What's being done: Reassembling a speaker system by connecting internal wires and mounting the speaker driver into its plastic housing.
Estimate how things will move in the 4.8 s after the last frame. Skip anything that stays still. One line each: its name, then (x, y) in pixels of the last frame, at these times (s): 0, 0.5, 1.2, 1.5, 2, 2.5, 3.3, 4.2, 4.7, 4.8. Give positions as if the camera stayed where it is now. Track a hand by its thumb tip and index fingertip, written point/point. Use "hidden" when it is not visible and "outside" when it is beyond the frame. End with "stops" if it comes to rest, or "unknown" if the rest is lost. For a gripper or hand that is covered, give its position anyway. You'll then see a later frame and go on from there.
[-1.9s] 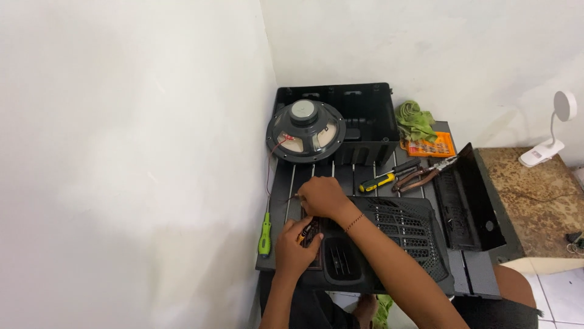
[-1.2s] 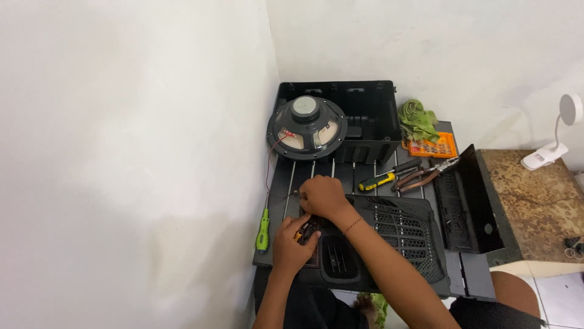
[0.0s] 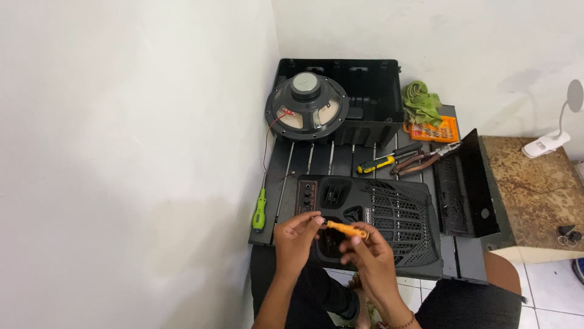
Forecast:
small orange screwdriver: (345, 228) (347, 216) (331, 223) (330, 224) (328, 225) (315, 228) (306, 231) (315, 228) stops
left hand: (320, 222)/(320, 214) (315, 226)/(312, 203) (313, 247)/(313, 242) (315, 245)/(315, 238) (315, 247)/(314, 239) (316, 245)/(314, 240) (314, 247)/(313, 242) (319, 235)/(316, 228) (317, 237)/(314, 229) (320, 240)/(315, 229)
right hand: (354, 238)/(350, 226) (344, 220)/(342, 212) (325, 232)/(323, 219) (325, 234)/(323, 222) (323, 234)/(319, 225) (312, 241)/(318, 233) (309, 238)/(298, 220) (314, 228)/(297, 221) (309, 230)/(296, 221) (306, 233)/(299, 224)

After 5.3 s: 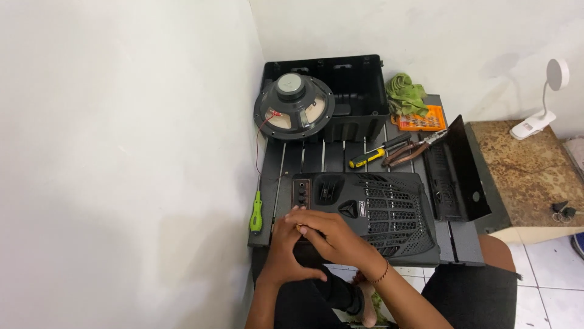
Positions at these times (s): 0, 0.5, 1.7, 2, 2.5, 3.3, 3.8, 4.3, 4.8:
left hand: (329, 279)/(311, 215) (324, 269)/(310, 215) (323, 257)/(312, 219) stops
right hand: (303, 231)/(289, 220) (299, 236)/(293, 224) (307, 233)/(293, 218) (303, 241)/(301, 231) (299, 236)/(298, 226) (307, 236)/(286, 221) (307, 235)/(289, 225) (302, 237)/(295, 219) (303, 234)/(298, 219)

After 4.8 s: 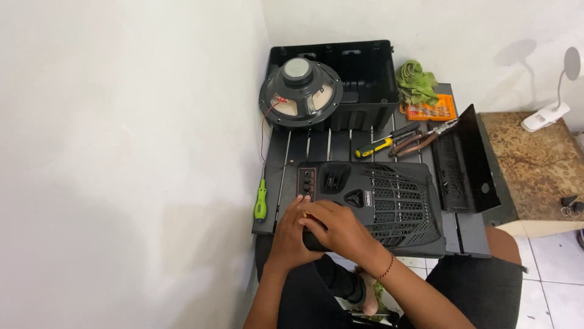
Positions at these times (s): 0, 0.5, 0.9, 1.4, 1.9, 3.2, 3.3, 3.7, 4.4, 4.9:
small orange screwdriver: (305, 217) (302, 224) (307, 221) (316, 220) (324, 219) (357, 194) (355, 187) (313, 150) (309, 152) (295, 157)
left hand: (325, 245)/(312, 203) (324, 242)/(312, 207) (318, 245)/(311, 205) (321, 253)/(311, 216) (324, 260)/(313, 217) (313, 211)/(311, 201) (306, 203)/(303, 194) (297, 178)/(298, 173) (301, 182)/(299, 171) (301, 181)/(301, 174)
right hand: (305, 224)/(300, 209) (307, 230)/(297, 220) (308, 239)/(297, 201) (306, 242)/(289, 211) (316, 232)/(326, 196) (344, 207)/(367, 171) (342, 199)/(367, 163) (307, 161)/(317, 120) (304, 164)/(308, 127) (296, 167)/(287, 138)

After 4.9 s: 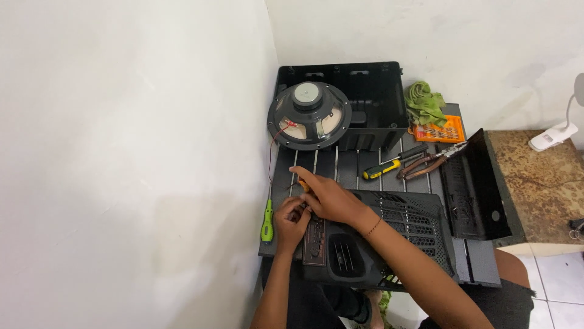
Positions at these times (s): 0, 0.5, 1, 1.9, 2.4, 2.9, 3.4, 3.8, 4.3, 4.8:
right hand: (305, 196)/(296, 165) (303, 185)/(292, 169) (301, 186)/(295, 174) (299, 186)/(290, 176) (296, 191)/(290, 178) (299, 186)/(289, 177) (302, 185)/(294, 169) (301, 189)/(291, 175) (298, 184)/(295, 168) (300, 191)/(292, 175)

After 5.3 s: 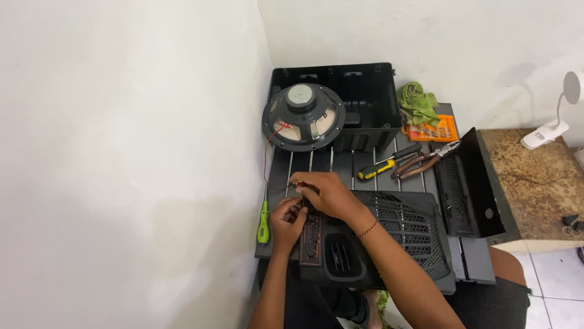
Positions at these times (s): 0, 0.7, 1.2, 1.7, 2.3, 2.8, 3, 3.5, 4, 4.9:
small orange screwdriver: (299, 186) (300, 184) (299, 184) (302, 185) (296, 186) (303, 183) (302, 182) (298, 189) (298, 188) (322, 176)
right hand: (299, 190)/(292, 174) (298, 190)/(292, 169) (301, 186)/(288, 175) (304, 182)/(292, 171) (297, 189)/(285, 175) (299, 189)/(299, 170) (297, 188)/(294, 170) (295, 194)/(290, 177) (301, 197)/(291, 172) (322, 185)/(317, 158)

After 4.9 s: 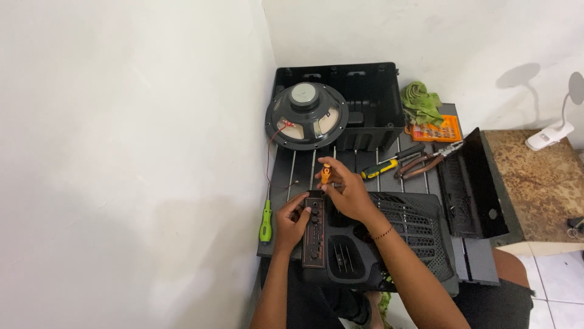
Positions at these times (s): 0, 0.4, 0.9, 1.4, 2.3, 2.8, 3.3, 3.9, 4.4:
small orange screwdriver: (325, 176) (322, 180) (316, 187) (321, 184) (316, 185) (317, 184) stops
right hand: (324, 185)/(320, 158) (322, 188)/(316, 160) (316, 193)/(307, 168) (315, 189)/(314, 171) (316, 183)/(307, 171) (313, 186)/(305, 174) (313, 186)/(317, 174) (316, 188)/(317, 175) (313, 187)/(313, 172)

